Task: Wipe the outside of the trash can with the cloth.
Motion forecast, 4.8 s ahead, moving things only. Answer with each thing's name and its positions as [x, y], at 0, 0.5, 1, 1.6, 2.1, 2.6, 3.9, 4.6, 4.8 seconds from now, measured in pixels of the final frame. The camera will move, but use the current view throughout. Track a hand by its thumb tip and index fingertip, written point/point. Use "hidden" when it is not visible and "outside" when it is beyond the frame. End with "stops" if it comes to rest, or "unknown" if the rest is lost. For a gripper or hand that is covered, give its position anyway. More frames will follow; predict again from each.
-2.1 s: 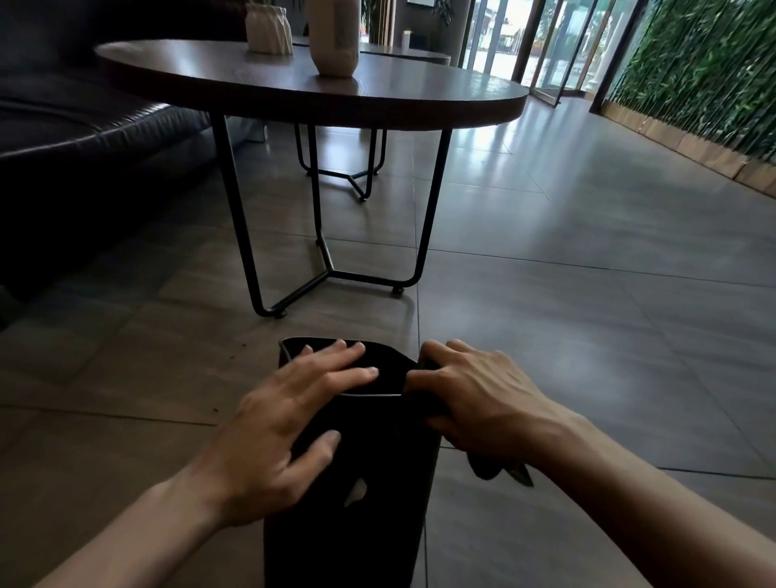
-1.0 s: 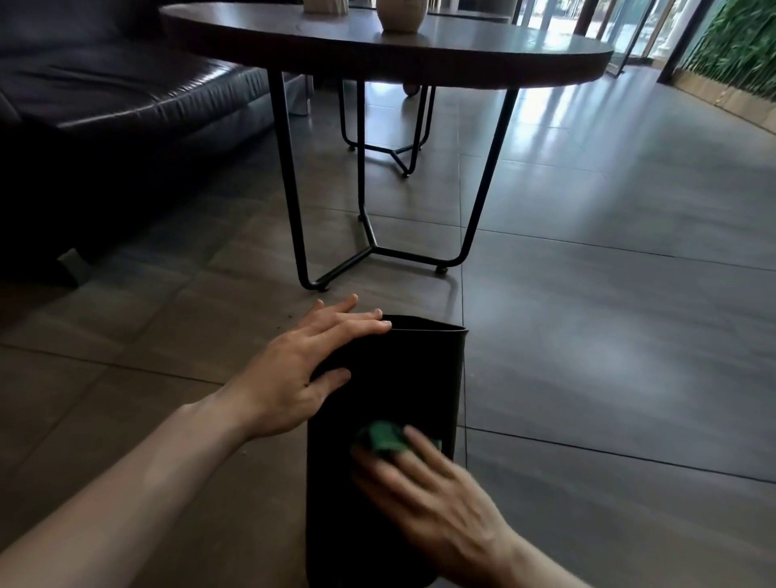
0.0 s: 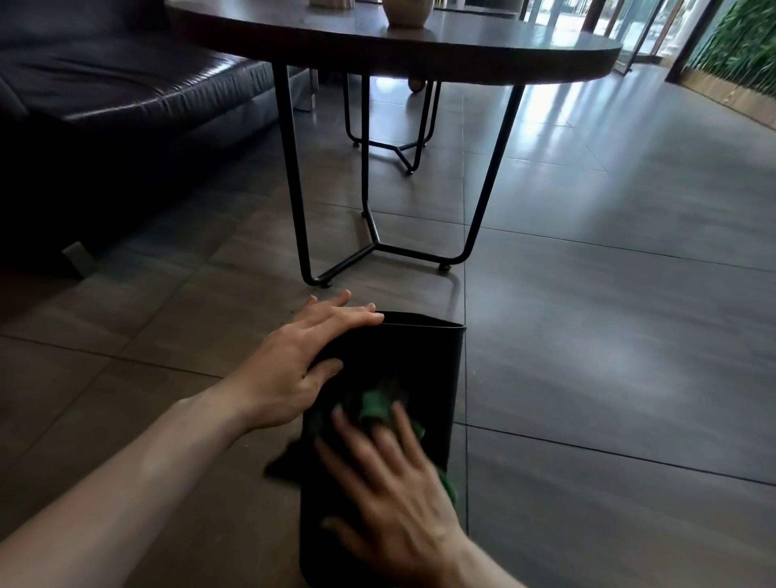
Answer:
black trash can: [378, 443] [377, 443] [371, 448] [370, 440] [373, 444] [372, 446] [356, 448] stops
green cloth: [376, 424] [400, 346] [375, 388] [365, 417] [377, 444] [372, 434] [364, 387] [418, 452] [518, 441]
left hand: [331, 361]/[377, 311] [330, 363]/[379, 310] [324, 367]/[369, 316] [319, 364]/[356, 310] [323, 372]/[364, 319] [324, 371]/[366, 319] [308, 372]/[345, 321] [301, 370]/[335, 315] [302, 380]/[346, 334]
right hand: [326, 506]/[321, 437] [399, 345]/[412, 294] [368, 412]/[364, 364] [350, 467]/[322, 435] [359, 493]/[327, 470] [356, 486]/[335, 452] [357, 417]/[363, 371] [429, 467]/[414, 448] [510, 378]/[516, 372]

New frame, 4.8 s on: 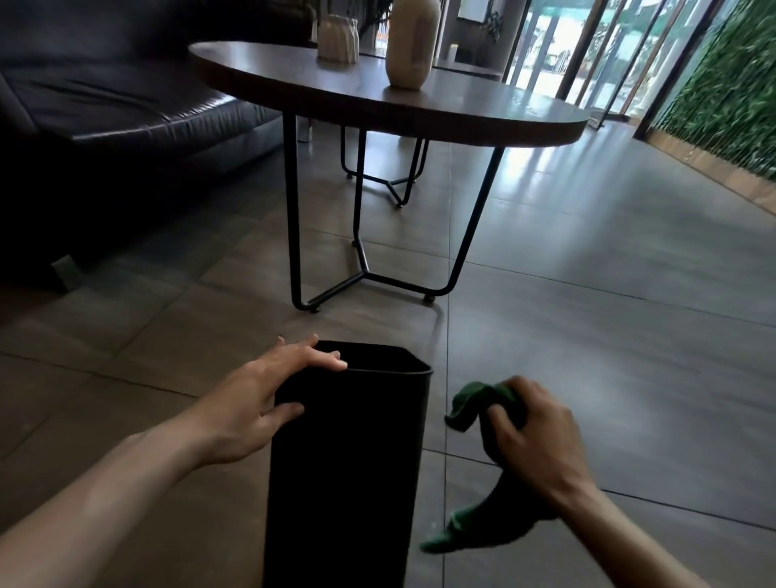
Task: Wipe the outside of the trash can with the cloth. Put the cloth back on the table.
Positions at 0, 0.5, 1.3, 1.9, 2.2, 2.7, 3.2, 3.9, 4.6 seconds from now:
black trash can: [346, 470] [325, 469] [364, 409] [376, 404] [374, 403] [370, 392] stops
green cloth: [495, 467] [463, 440] [439, 433] [487, 426] [481, 428] [434, 337] [417, 363] [429, 407] outside
left hand: [298, 403]/[342, 361] [272, 407]/[307, 386] [337, 392]/[314, 321] [337, 423]/[322, 330] [339, 421]/[322, 332] [459, 437]/[420, 338] [419, 398]/[416, 327] [403, 454]/[435, 390] unknown
right hand: [488, 407]/[494, 402] [447, 415]/[416, 384] [424, 429]/[426, 411] [483, 380]/[489, 343] [464, 383]/[468, 362] [438, 291]/[426, 292] [425, 406]/[430, 369] [437, 444]/[427, 398] unknown

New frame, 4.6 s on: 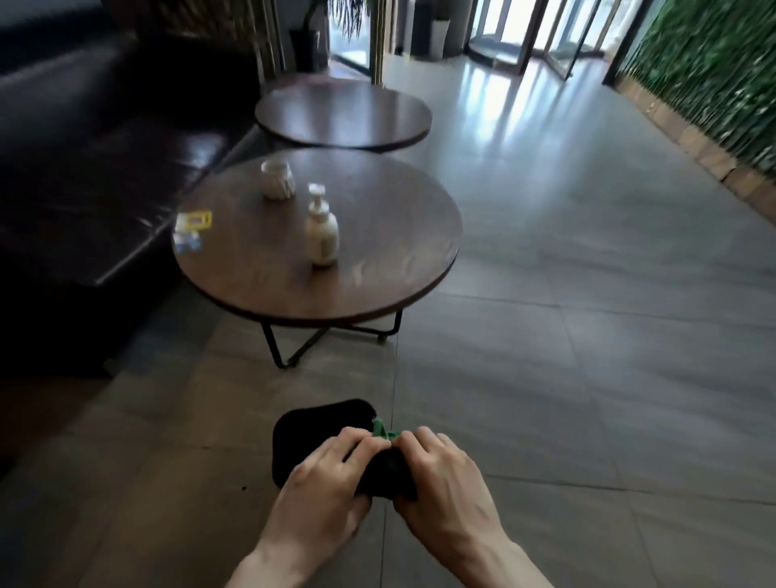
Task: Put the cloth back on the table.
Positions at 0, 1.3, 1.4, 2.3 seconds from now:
green cloth: [388, 466] [360, 189] [365, 193] [398, 235]
left hand: [357, 518]/[389, 457] [337, 196]/[352, 174] [342, 200]/[357, 180] [396, 247]/[391, 236]
right hand: [398, 487]/[393, 456] [357, 203]/[370, 183] [363, 203]/[371, 183] [398, 245]/[395, 232]

